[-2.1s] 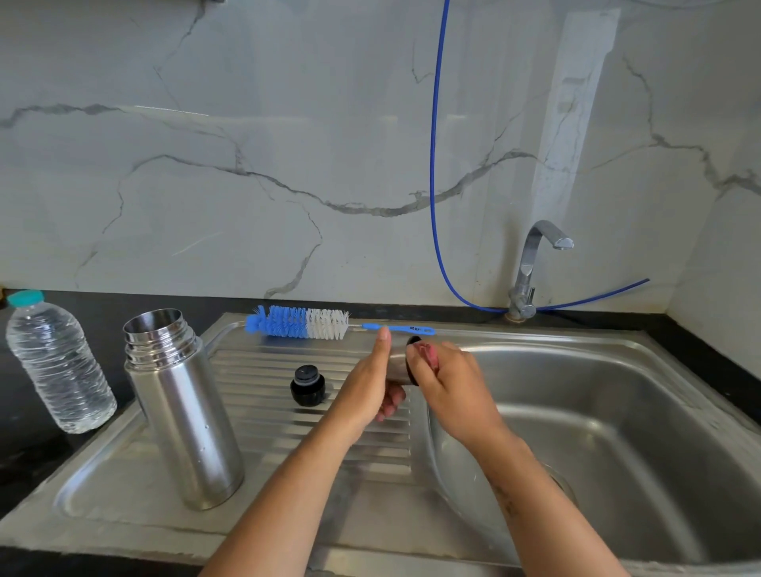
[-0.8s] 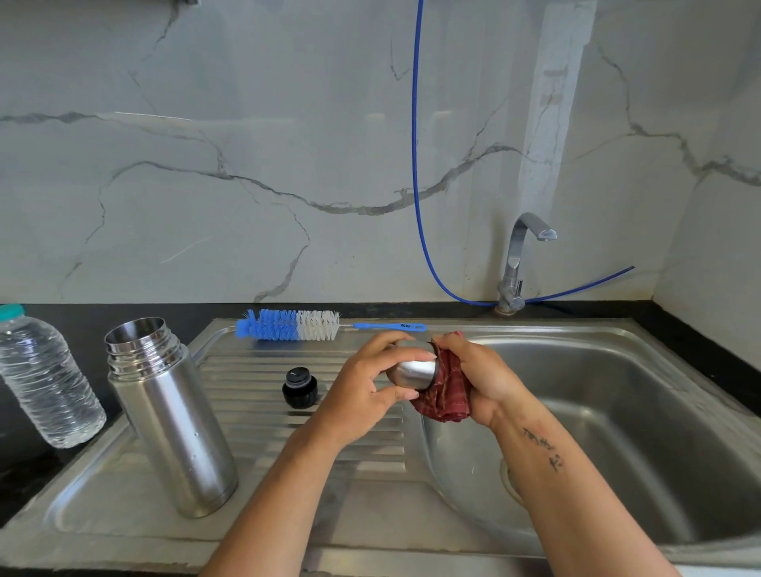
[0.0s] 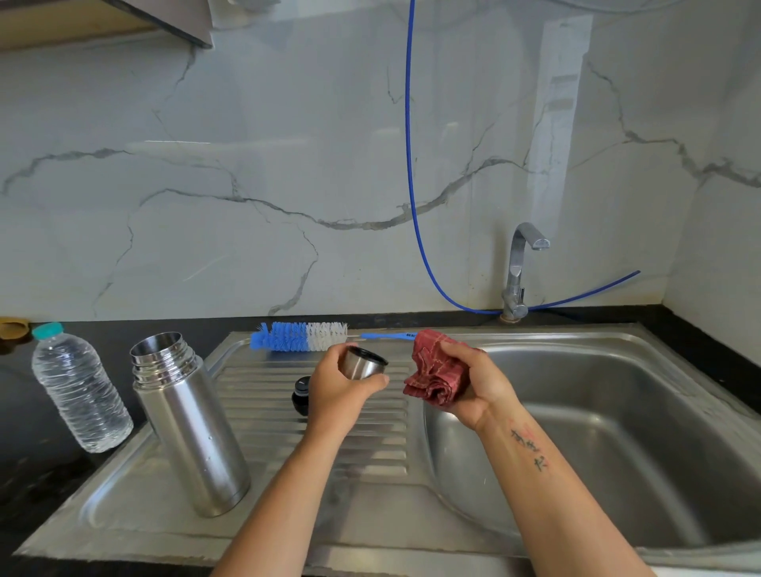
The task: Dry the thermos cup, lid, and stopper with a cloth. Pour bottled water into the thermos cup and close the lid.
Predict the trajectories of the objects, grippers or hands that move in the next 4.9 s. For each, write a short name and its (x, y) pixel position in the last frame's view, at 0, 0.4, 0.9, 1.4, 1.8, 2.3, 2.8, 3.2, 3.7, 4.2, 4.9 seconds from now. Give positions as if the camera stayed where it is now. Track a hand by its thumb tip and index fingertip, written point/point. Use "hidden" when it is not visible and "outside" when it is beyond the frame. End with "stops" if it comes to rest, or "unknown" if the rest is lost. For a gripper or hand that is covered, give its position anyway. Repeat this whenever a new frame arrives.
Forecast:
small steel thermos cup: (363, 364) (369, 379) (366, 383) stops
red checked cloth: (435, 370) (443, 368) (426, 367) (426, 387) (589, 471) outside outside outside outside hidden hidden
left hand: (387, 382)/(362, 350) (383, 394)/(359, 361) (394, 337)/(390, 341) (414, 416)/(417, 383) (581, 475)/(558, 444) (549, 459)/(544, 467) (536, 449)/(537, 457) (536, 450)/(537, 458) (534, 457)/(538, 467) (310, 438)/(312, 447) (110, 372)/(39, 369)
right hand: (437, 354)/(433, 353) (435, 359)/(438, 350) (419, 354)/(415, 344) (444, 332)/(420, 350) (565, 421)/(555, 412) outside outside outside (741, 464)/outside (372, 407)/(374, 437) (280, 418)/(281, 447)

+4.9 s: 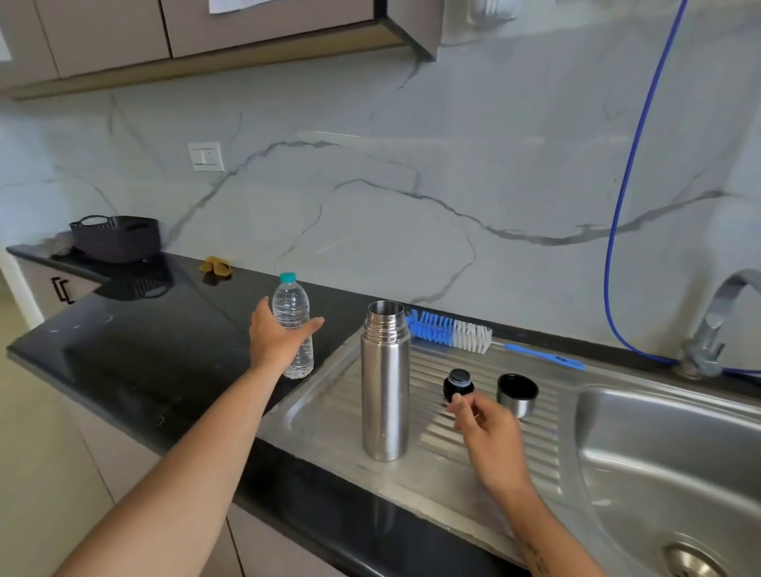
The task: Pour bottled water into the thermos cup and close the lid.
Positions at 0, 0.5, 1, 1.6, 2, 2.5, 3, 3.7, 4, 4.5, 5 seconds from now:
clear plastic water bottle: (293, 327) (274, 347) (428, 434) (557, 426) (556, 425) (554, 429) (536, 431) (538, 430) (545, 432) (605, 419) outside
teal bottle cap: (288, 277) (259, 291) (425, 335) (575, 350) (573, 355) (559, 350) (350, 416) (333, 433) stops
steel thermos flask: (385, 382) (385, 382) (385, 382) (385, 382) (385, 382) (385, 382) (385, 382) (385, 382) (385, 382) (389, 380) (646, 388)
left hand: (321, 319)/(274, 304) (297, 338)/(266, 326) (486, 439)/(442, 401) (582, 361)/(588, 347) (606, 366)/(554, 359) (596, 340)/(573, 355) (355, 386)/(350, 417) (341, 422)/(325, 427) (364, 436)/(353, 377) (430, 407)/(394, 362) (693, 430)/(645, 376)
right hand: (455, 398)/(455, 423) (453, 399)/(451, 424) (428, 556)/(431, 441) (524, 468)/(544, 427) (523, 462)/(559, 445) (518, 463)/(555, 441) (504, 471)/(540, 448) (506, 469)/(540, 439) (509, 463)/(544, 435) (577, 448)/(610, 416) (749, 441)/outside

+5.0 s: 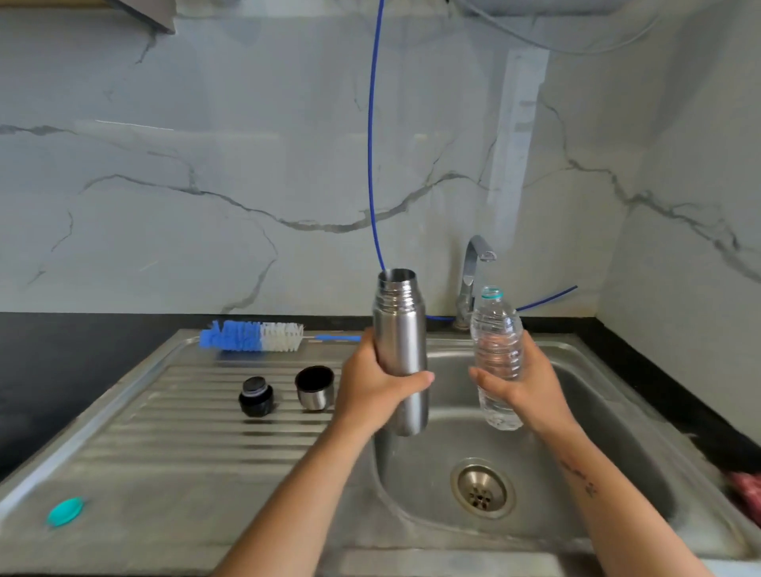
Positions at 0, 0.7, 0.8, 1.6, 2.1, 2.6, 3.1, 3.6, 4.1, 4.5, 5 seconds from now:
clear plastic water bottle: (497, 358) (515, 367) (513, 367) (518, 366) (521, 363) (523, 363) (525, 362) (526, 362) (528, 359) (531, 357) (533, 355)
steel thermos flask: (402, 352) (436, 404) (437, 407) (440, 417) (443, 420) (444, 422) (446, 422) stops
left hand: (431, 380)/(398, 342) (456, 433)/(425, 396) (453, 436)/(425, 398) (456, 445)/(433, 406) (460, 448)/(441, 409) (461, 450)/(443, 411) (462, 452)/(444, 413) (463, 453)/(444, 412) stops
right hand: (471, 376)/(488, 343) (506, 391)/(505, 351) (509, 390)/(504, 347) (521, 383)/(506, 339) (527, 381)/(508, 335) (525, 379)/(507, 335) (524, 371)/(511, 334) (524, 371)/(513, 332) (532, 370)/(516, 330) (541, 371)/(519, 329) (549, 370)/(521, 326)

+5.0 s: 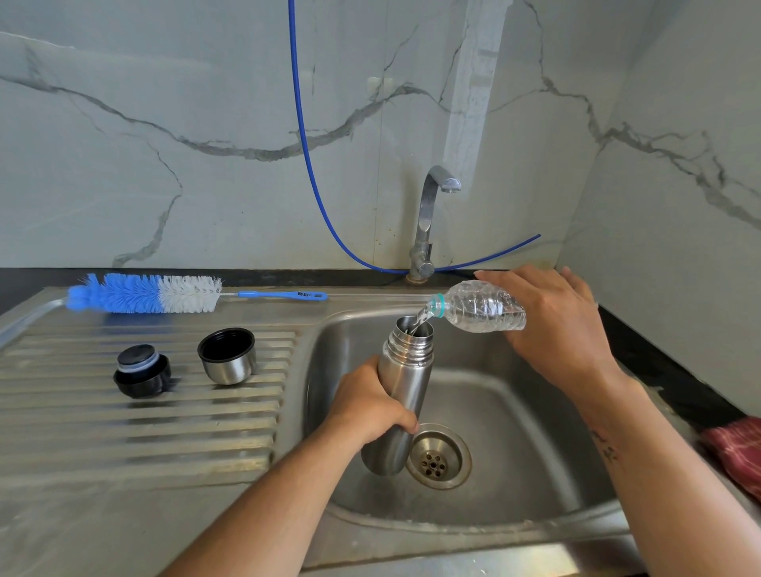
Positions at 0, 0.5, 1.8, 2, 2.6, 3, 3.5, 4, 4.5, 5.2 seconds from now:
clear plastic water bottle: (499, 307) (504, 303) (511, 298) (512, 296) (516, 293) stops
left hand: (419, 430)/(397, 382) (418, 431)/(399, 384) (423, 431)/(404, 383) (423, 429)/(404, 381) (423, 430)/(404, 383) (424, 432)/(406, 384) (426, 436)/(408, 386) stops
right hand: (516, 324)/(487, 273) (523, 321)/(493, 270) (533, 319)/(508, 272) (535, 317)/(507, 272) (540, 313)/(513, 268) (547, 309)/(516, 263) (544, 303)/(517, 259) (547, 301)/(517, 256) (549, 301)/(514, 258) (547, 298)/(511, 259)

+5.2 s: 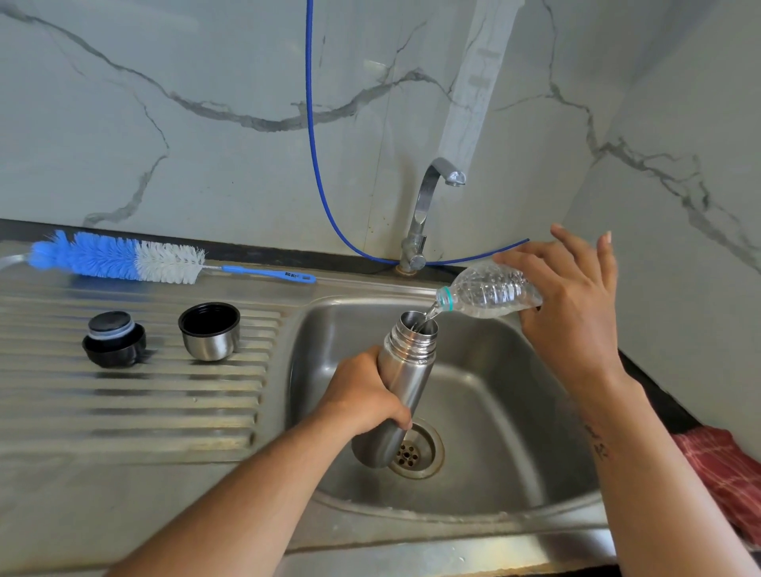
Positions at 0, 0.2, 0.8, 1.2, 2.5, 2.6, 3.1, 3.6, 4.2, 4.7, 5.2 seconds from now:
clear plastic water bottle: (512, 288) (504, 291) (496, 278) (491, 260) (493, 252) (492, 268) (467, 301) (449, 291) (347, 320) (333, 333) (323, 339)
steel thermos flask: (397, 388) (396, 387) (395, 383) (395, 382) (396, 379) (396, 377) (386, 350) (354, 291) (58, 331) (32, 347) (23, 343)
left hand: (412, 427)/(397, 376) (412, 424)/(397, 373) (410, 418)/(391, 369) (407, 418)/(390, 370) (411, 414)/(393, 362) (412, 412)/(392, 361) (409, 380)/(383, 329) (383, 326)/(353, 271) (132, 357)/(81, 295) (119, 373)/(56, 308) outside
right hand: (538, 300)/(508, 258) (519, 300)/(495, 261) (532, 287)/(482, 251) (518, 263)/(467, 237) (528, 259)/(470, 230) (527, 280)/(479, 235) (433, 304)/(467, 276) (413, 300)/(463, 273) (315, 342)/(357, 305) (300, 358)/(342, 315) (294, 366)/(332, 319)

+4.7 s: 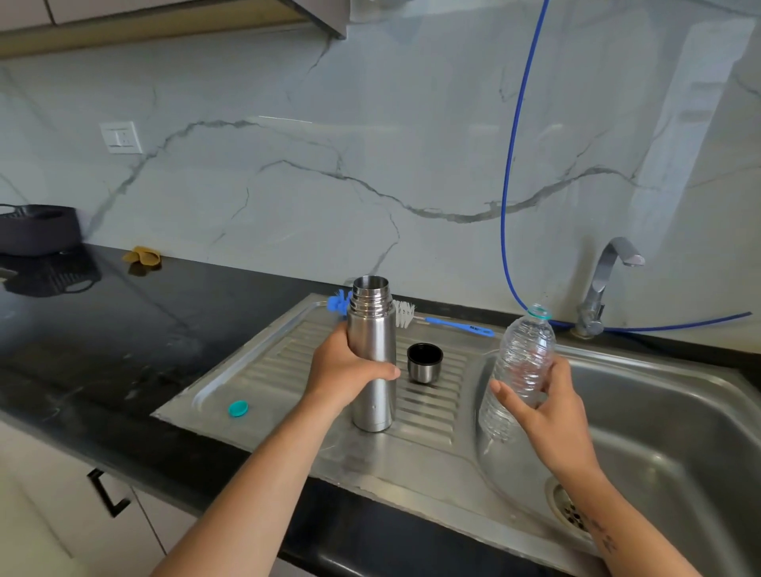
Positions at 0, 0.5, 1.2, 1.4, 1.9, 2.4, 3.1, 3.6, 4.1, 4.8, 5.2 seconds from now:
clear plastic water bottle: (517, 375) (509, 379) (505, 383) (501, 383) (501, 386) (507, 386) (509, 385) (515, 387) (479, 407) (194, 347) (168, 312)
teal bottle cap: (238, 408) (243, 405) (249, 400) (303, 379) (492, 305) (505, 318) (493, 314) (473, 316) (448, 318) (173, 278) (155, 258)
left hand: (398, 375)/(372, 337) (294, 389)/(289, 359) (252, 403)/(260, 398) (325, 411)/(336, 404) (506, 311)/(493, 304) (512, 323)/(511, 315) (513, 314)/(511, 304) (517, 310)/(509, 301) (476, 354)/(453, 313) (198, 306)/(173, 288) (181, 277)/(146, 262)
right hand: (494, 387)/(525, 364) (489, 392)/(516, 366) (484, 397)/(510, 366) (480, 399)/(506, 367) (480, 404)/(506, 371) (482, 401)/(508, 362) (486, 399)/(506, 361) (489, 398)/(496, 358) (458, 416)/(453, 376) (237, 403)/(259, 378) (274, 413)/(276, 413)

